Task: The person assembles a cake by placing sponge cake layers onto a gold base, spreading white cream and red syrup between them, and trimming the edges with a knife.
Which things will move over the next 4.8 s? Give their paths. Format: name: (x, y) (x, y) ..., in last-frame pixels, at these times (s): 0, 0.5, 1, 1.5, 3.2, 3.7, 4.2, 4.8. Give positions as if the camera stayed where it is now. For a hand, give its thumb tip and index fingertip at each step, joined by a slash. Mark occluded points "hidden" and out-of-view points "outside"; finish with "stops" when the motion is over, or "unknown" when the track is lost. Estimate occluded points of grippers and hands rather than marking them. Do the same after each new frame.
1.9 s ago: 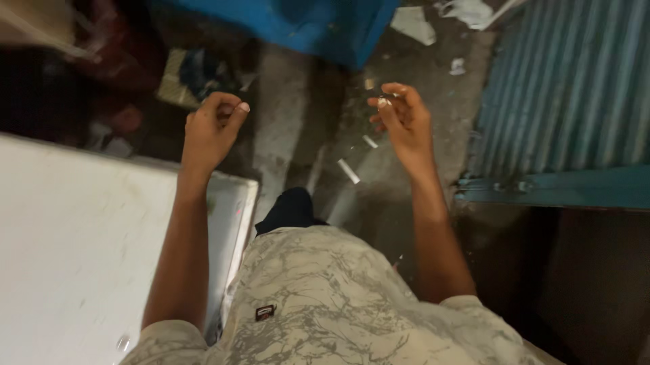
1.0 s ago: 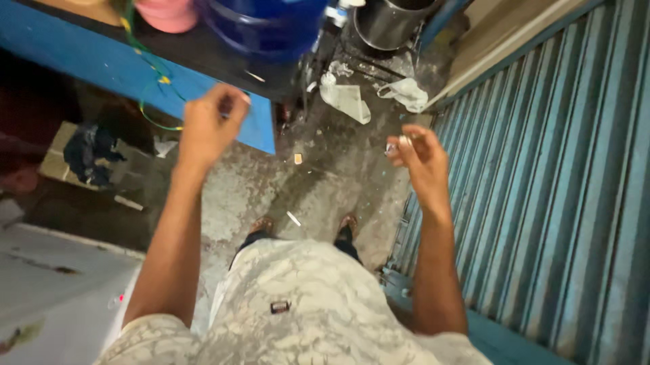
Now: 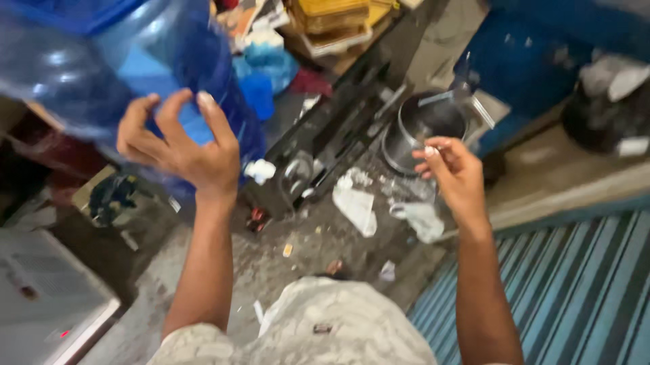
stack of small gold cake boards: (330, 18) (330, 18) (330, 18) (330, 18) (330, 18) (327, 14) (328, 2) (332, 33)
left hand: (199, 100)/(183, 96) (265, 40)/(262, 41) (334, 52)/(305, 44) (286, 3)/outside unknown
right hand: (429, 151)/(426, 144) (413, 40)/(406, 38) outside outside outside (362, 42)/outside (376, 9)/outside (371, 36)/(337, 1)

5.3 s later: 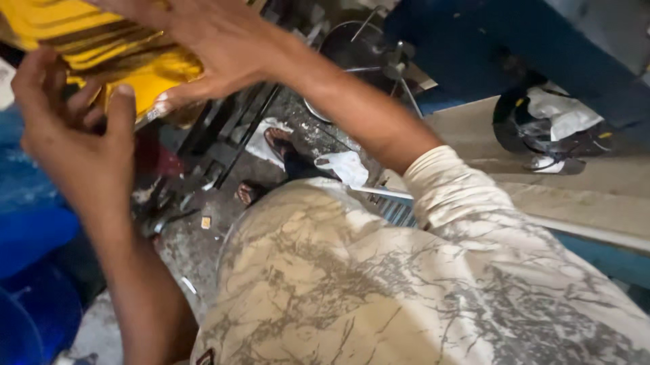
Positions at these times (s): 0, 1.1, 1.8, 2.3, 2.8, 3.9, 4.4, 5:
large square gold cake board: outside outside outside (122, 46) (138, 24) outside outside outside
stack of small gold cake boards: (117, 51) (91, 7) (77, 10) outside outside (83, 28) (95, 100) (95, 100)
left hand: (120, 106)/(52, 64) (102, 81)/outside (50, 98)/(92, 86) (181, 109)/(139, 95) (136, 59)/(123, 74) outside outside outside

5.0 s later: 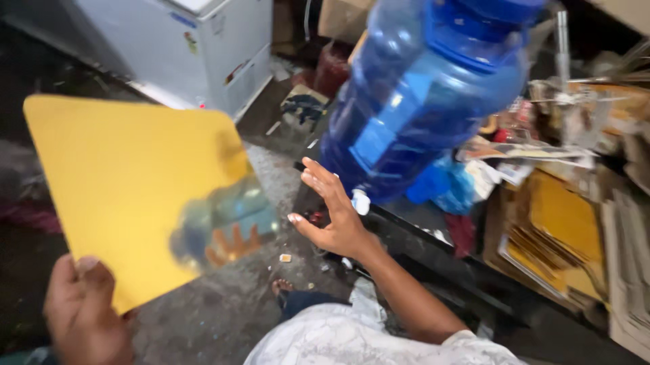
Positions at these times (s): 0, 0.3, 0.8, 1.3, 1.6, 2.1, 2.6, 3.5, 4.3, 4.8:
large square gold cake board: (147, 193) (128, 104) outside outside outside outside outside outside hidden hidden
left hand: (91, 257)/(108, 261) (68, 183)/(86, 191) (100, 59)/(110, 72) outside outside outside outside outside outside outside
right hand: (292, 221)/(301, 176) (249, 156)/(255, 117) outside outside outside outside outside outside outside outside

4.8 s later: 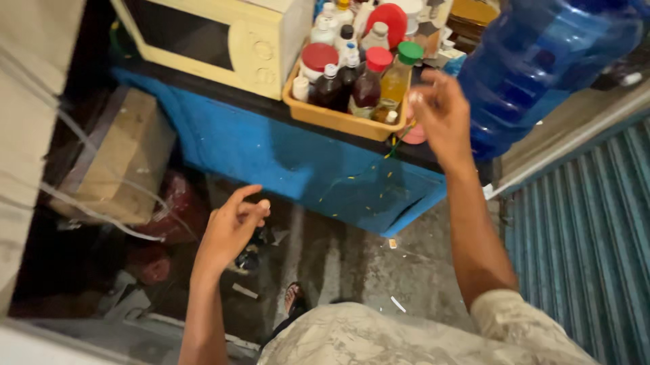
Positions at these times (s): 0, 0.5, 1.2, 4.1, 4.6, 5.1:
red syrup bottle with red cap: (369, 83) (375, 66) (316, 292) hidden hidden hidden
white chest freezer lid: (46, 350) (46, 350) (46, 350) hidden hidden outside
left hand: (268, 205)/(262, 188) (320, 141)/(312, 131) (348, 315)/(263, 302) outside outside unknown
right hand: (413, 101)/(423, 78) (364, 60)/(388, 25) (306, 248)/(287, 214) unknown

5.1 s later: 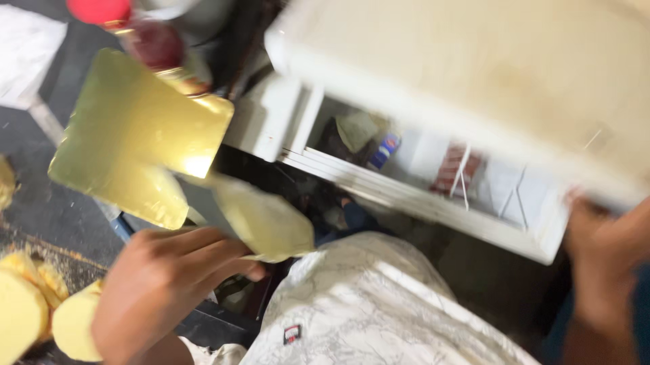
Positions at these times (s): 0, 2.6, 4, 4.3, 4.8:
large square gold cake board: (137, 132) (161, 141) (132, 149) stops
white chest freezer lid: (477, 86) (354, 70) stops
opened pale yellow-green pouch: (249, 218) outside stops
wide-rimmed aluminium pot: hidden outside (155, 16) outside outside
left hand: (240, 270)/(246, 259) (40, 187)/(21, 182) (108, 50)/(129, 74) (115, 12)/(139, 29) outside
right hand: (562, 181)/(614, 168) outside (248, 12)/(247, 8) outside outside

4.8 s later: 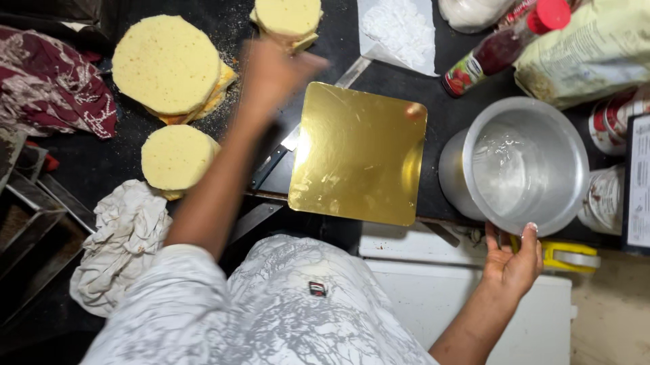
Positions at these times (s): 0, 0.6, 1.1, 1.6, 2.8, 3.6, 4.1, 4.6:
large round sponge cake layer: (166, 64) (169, 48) (389, 118) (264, 177) (521, 173) (554, 174) (474, 177) (523, 175)
left hand: (320, 62)/(304, 39) (160, 33)/(105, 22) (383, 95)/(381, 73) (272, 157)/(295, 142) (423, 113)/(414, 94) (528, 94)/(585, 144) (458, 41)/(481, 66) (509, 106)/(549, 138)
right hand: (531, 228)/(534, 222) (514, 244)/(525, 253) (452, 189)/(474, 142) (242, 275)/(234, 205) (553, 164)/(549, 151) (615, 169)/(615, 151) (490, 157)/(485, 147) (585, 167)/(593, 152)

